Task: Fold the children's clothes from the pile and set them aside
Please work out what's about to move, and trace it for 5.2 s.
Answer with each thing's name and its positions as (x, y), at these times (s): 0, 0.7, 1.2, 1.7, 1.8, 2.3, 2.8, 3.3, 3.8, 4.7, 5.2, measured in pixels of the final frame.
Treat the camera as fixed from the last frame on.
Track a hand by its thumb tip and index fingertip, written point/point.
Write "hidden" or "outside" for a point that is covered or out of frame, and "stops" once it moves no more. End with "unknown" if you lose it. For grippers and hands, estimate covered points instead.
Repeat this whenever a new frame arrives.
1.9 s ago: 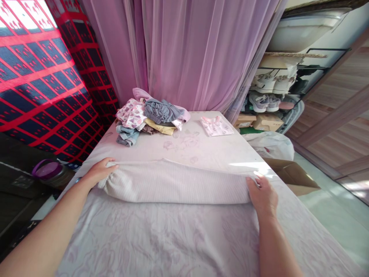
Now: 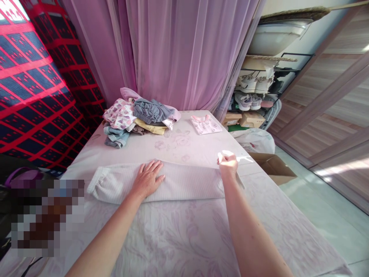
left hand: (162, 176)/(164, 165) (157, 176)/(159, 168) (133, 177)/(137, 170) (104, 173)/(102, 169) (102, 170)/(101, 167) (106, 168)/(105, 164) (127, 179)/(128, 169) (140, 188)/(138, 175) (163, 203)/(169, 191) (182, 206)/(185, 188) (180, 204)/(182, 186)

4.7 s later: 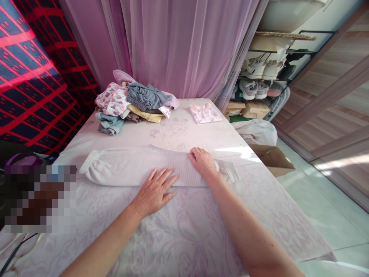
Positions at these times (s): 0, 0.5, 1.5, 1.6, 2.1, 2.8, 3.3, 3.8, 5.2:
left hand: (174, 193)/(178, 176) (172, 191)/(176, 174) (172, 190)/(181, 178) (171, 190)/(181, 178) (172, 189)/(181, 177) (168, 187)/(172, 171) (146, 176)/(147, 165) (136, 173)/(132, 162) (98, 158)/(94, 158)
right hand: (189, 154)/(190, 155) (190, 154)/(193, 154) (203, 152)/(208, 153) (203, 152)/(207, 154) (206, 153)/(208, 153) (196, 170)/(196, 159) (199, 170)/(199, 159) (205, 169)/(207, 159) (205, 168)/(208, 159)

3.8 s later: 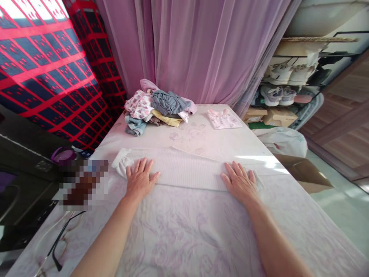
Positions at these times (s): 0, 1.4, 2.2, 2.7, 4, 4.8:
left hand: (157, 172)/(153, 161) (124, 155)/(120, 156) (125, 162)/(118, 157) (135, 180)/(136, 181) (158, 162)/(156, 153) (148, 162)/(145, 152)
right hand: (224, 174)/(226, 165) (224, 174)/(227, 165) (224, 174)/(227, 165) (224, 174)/(227, 165) (224, 174)/(226, 165) (212, 170)/(210, 162)

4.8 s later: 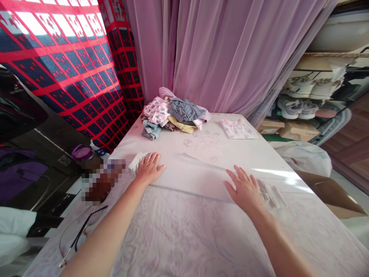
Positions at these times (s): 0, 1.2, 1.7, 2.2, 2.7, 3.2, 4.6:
left hand: (163, 165)/(159, 155) (162, 166)/(160, 156) (162, 166)/(160, 156) (161, 167)/(160, 157) (161, 166)/(160, 156) (169, 165)/(170, 157) (210, 174)/(209, 165)
right hand: (227, 180)/(225, 171) (186, 158)/(187, 159) (187, 156)/(186, 157) (187, 155)/(186, 156) (189, 153)/(186, 154) (208, 167)/(206, 167) (216, 166)/(221, 171)

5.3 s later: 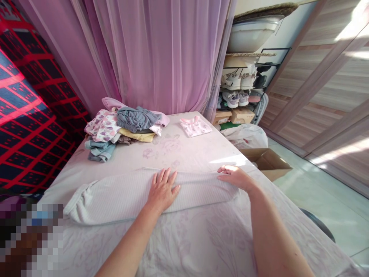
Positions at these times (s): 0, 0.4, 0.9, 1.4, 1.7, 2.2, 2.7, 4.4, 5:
white ribbed children's pants: (155, 192) (154, 192) (155, 193) (153, 192) (154, 192) (154, 192) (158, 192) (162, 191) (162, 190)
left hand: (177, 185)/(176, 172) (177, 185)/(175, 172) (188, 194)/(186, 178) (187, 194)/(186, 177) (187, 194)/(185, 176) (184, 195)/(180, 177) (133, 178)/(133, 173) (100, 183)/(101, 184) (98, 183)/(96, 179)
right hand: (218, 176)/(218, 174) (218, 173)/(221, 167) (224, 170)/(226, 178) (232, 180)/(223, 177) (232, 179)/(228, 177) (230, 174)/(232, 182) (227, 175)/(233, 183) unknown

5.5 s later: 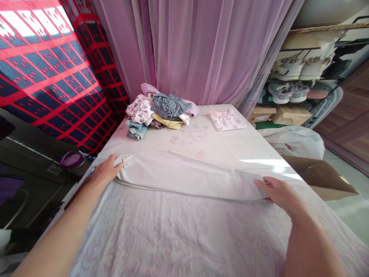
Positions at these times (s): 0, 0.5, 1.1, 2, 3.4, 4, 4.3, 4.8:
white ribbed children's pants: (186, 176) (181, 174) (177, 172) (184, 176) (180, 172) (181, 175) (182, 174) (184, 173)
left hand: (123, 162)/(116, 157) (120, 161)/(115, 153) (195, 186)/(194, 170) (185, 176)/(181, 163) (141, 168)/(142, 160) (150, 180)/(150, 174) (153, 188)/(149, 181) (153, 189)/(151, 182)
right hand: (253, 180)/(261, 188) (253, 182)/(263, 190) (255, 183)/(259, 188) (257, 179)/(260, 173) (195, 184)/(192, 172) (193, 186)/(190, 174) (188, 192)/(185, 181) (189, 194)/(185, 183)

